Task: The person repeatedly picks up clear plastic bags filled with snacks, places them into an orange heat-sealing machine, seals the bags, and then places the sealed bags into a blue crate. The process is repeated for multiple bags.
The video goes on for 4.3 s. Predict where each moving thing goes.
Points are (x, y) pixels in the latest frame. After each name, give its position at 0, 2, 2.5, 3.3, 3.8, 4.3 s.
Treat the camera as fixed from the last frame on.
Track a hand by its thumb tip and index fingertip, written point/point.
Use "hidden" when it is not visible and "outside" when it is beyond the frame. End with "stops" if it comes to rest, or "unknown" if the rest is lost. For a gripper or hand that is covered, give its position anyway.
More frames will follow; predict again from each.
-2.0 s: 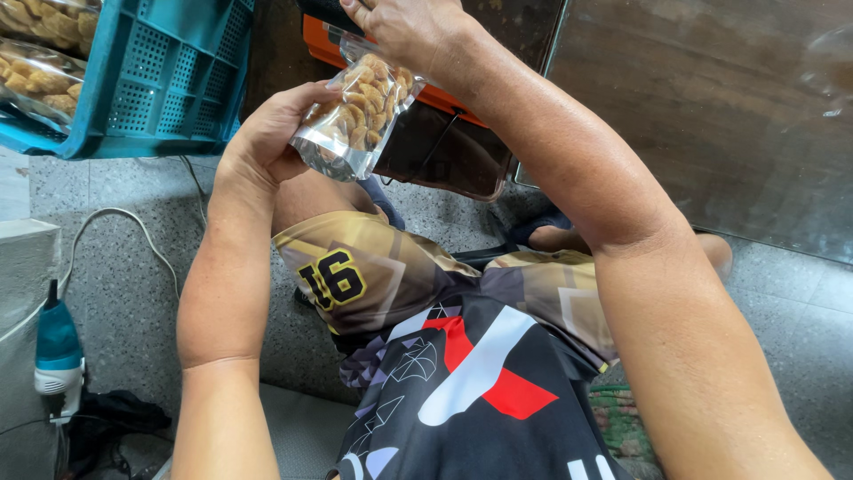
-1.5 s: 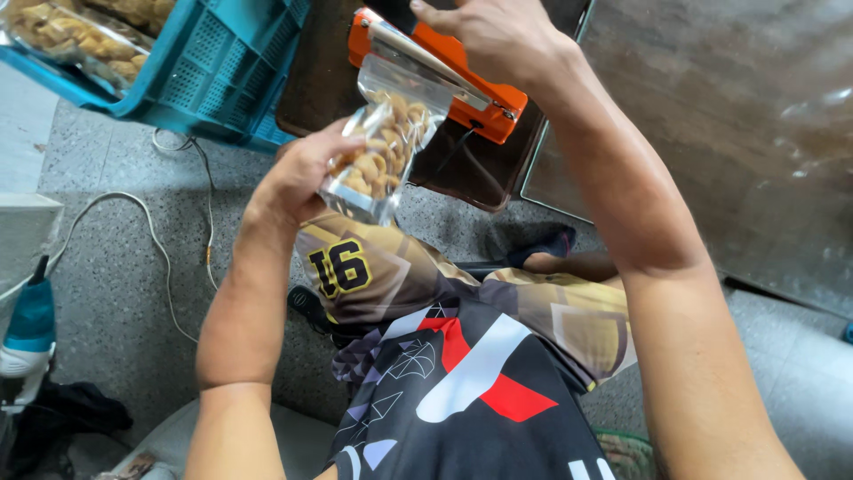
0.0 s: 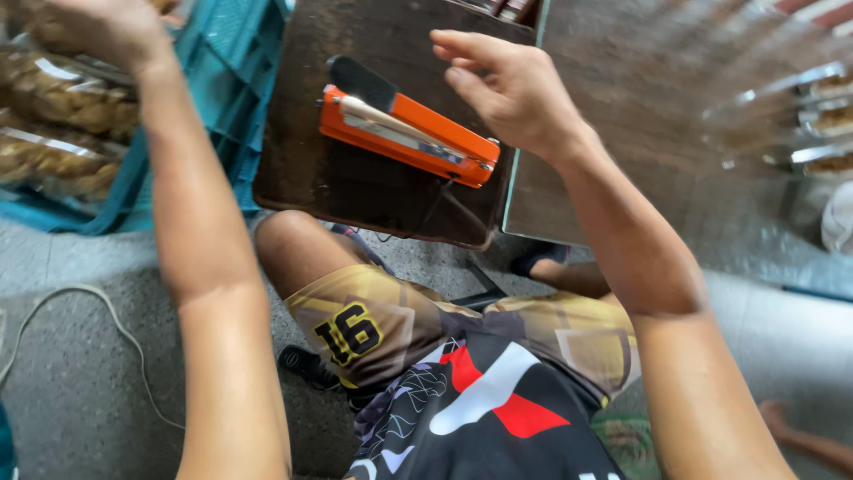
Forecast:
clear bag of snacks: hidden (773, 201) (471, 251) (360, 183) (355, 187) (346, 192)
orange heat sealer with black-handled lever: (409, 132) (409, 132) (409, 132) (409, 132) (389, 135) (369, 138)
left hand: outside (736, 240)/(784, 147) (464, 282)/(465, 211) (338, 177)/(360, 175) (330, 176)/(355, 175) (325, 180)/(350, 177)

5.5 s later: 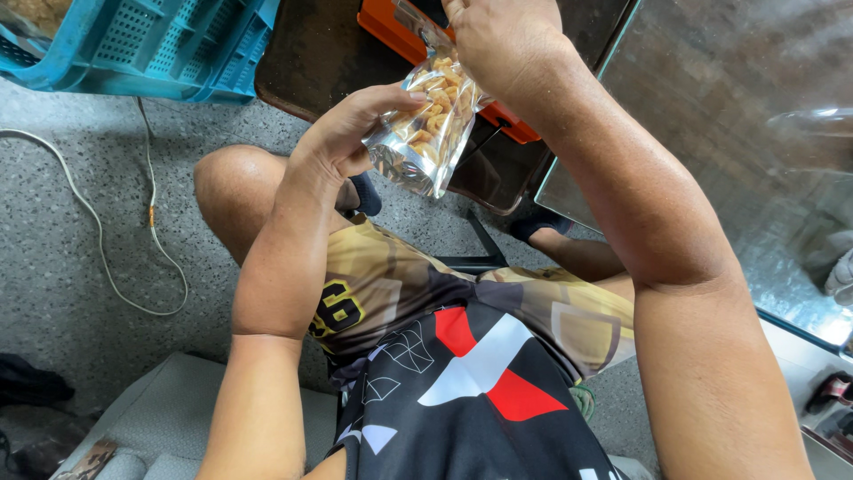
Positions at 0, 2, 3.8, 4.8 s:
clear bag of snacks: hidden hidden (835, 219) (434, 109)
orange heat sealer with black-handled lever: (449, 68) (486, 61) stops
left hand: (417, 98)/(431, 102) outside (792, 239)/(852, 155) (424, 114)/(437, 95)
right hand: (486, 81)/outside (610, 68)/(609, 29) outside (561, 36)/outside

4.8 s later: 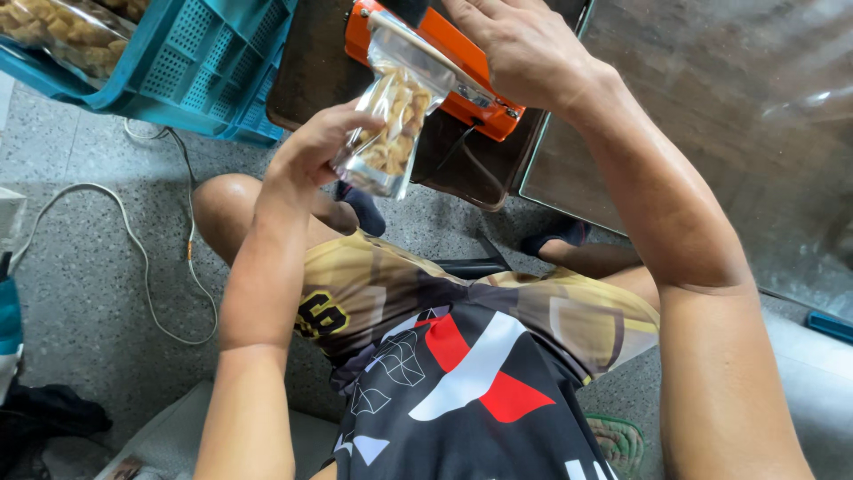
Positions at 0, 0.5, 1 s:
orange heat sealer with black-handled lever: (437, 69) (436, 70) (417, 60)
left hand: (381, 122)/(398, 105) (382, 98)/(399, 102) (372, 85)/(393, 90)
right hand: (501, 38)/outside (465, 28)/(418, 4) (427, 63)/outside

